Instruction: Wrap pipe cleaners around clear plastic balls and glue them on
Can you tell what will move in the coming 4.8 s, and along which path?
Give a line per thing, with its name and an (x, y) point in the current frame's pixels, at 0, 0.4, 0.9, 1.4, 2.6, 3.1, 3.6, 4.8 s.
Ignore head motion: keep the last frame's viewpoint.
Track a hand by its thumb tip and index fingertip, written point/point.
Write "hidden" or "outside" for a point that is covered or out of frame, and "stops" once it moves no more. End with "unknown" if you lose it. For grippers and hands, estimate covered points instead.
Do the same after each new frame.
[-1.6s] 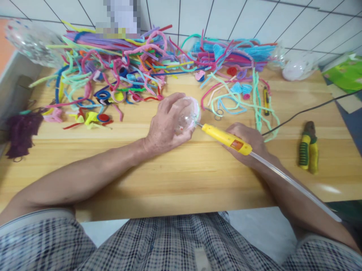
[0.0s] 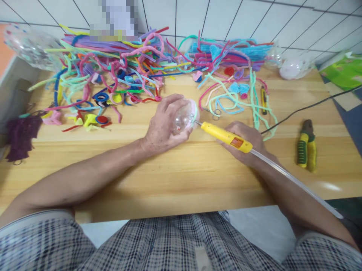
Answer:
yellow hot glue gun: (228, 138) (228, 137) (227, 139) (229, 138) (329, 72) (310, 87) (300, 95) (300, 95)
mint green pipe cleaner: (235, 99) (235, 99) (235, 99) (235, 99) (235, 99) (235, 99) (235, 99) (241, 80)
left hand: (192, 130)/(189, 102) (192, 130)/(189, 102) (193, 130)/(189, 102) (192, 130)/(188, 102) (185, 123)/(182, 99) (188, 123)/(185, 98) (188, 124)/(183, 100) (186, 122)/(183, 101)
right hand: (219, 138)/(223, 140) (218, 139)/(223, 140) (218, 139)/(222, 141) (217, 138)/(222, 139) (282, 89)/(279, 93) unknown

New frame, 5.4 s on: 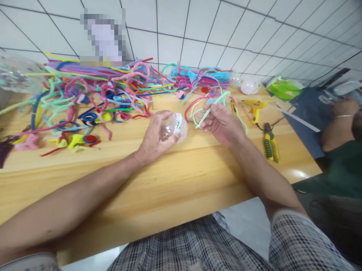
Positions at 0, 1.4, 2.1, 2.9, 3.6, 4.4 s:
mint green pipe cleaner: (224, 96) (201, 81) (213, 88) (215, 69) (188, 103) (201, 107)
right hand: (206, 102)/(203, 109) (194, 133)/(197, 128) (200, 129)/(201, 124) (215, 117)/(218, 114) (217, 121)/(212, 122) (225, 107)/(226, 107)

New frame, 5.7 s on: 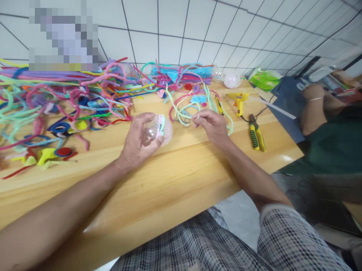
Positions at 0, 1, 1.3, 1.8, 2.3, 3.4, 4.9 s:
mint green pipe cleaner: (176, 110) (174, 106) (173, 106) (174, 108) (173, 110) (176, 110) (186, 91)
right hand: (193, 119)/(191, 120) (184, 124)/(187, 122) (189, 121)/(187, 122) (196, 115)/(191, 110) (192, 118)/(187, 112) (200, 113)/(196, 115) (178, 119)/(184, 124)

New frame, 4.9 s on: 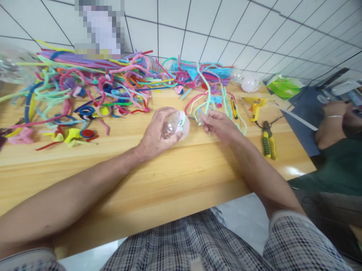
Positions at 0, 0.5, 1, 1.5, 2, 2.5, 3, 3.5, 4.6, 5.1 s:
mint green pipe cleaner: (209, 89) (220, 91) (216, 103) (215, 94) (215, 95) (214, 100) (217, 114) (220, 115) (219, 117) (222, 118)
right hand: (197, 116)/(200, 122) (195, 115)/(198, 116) (185, 115)/(194, 122) (184, 117)/(192, 123) (181, 118)/(189, 124) (181, 120)/(188, 124) (180, 122)/(186, 124) (179, 123)/(185, 124) stops

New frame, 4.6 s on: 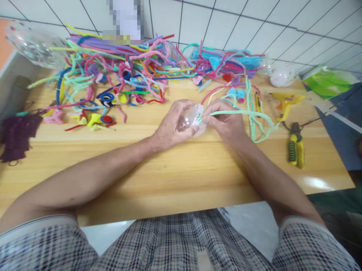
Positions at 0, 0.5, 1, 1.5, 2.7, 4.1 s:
mint green pipe cleaner: (244, 112) (248, 114) (250, 116) (251, 121) (255, 108) (221, 101)

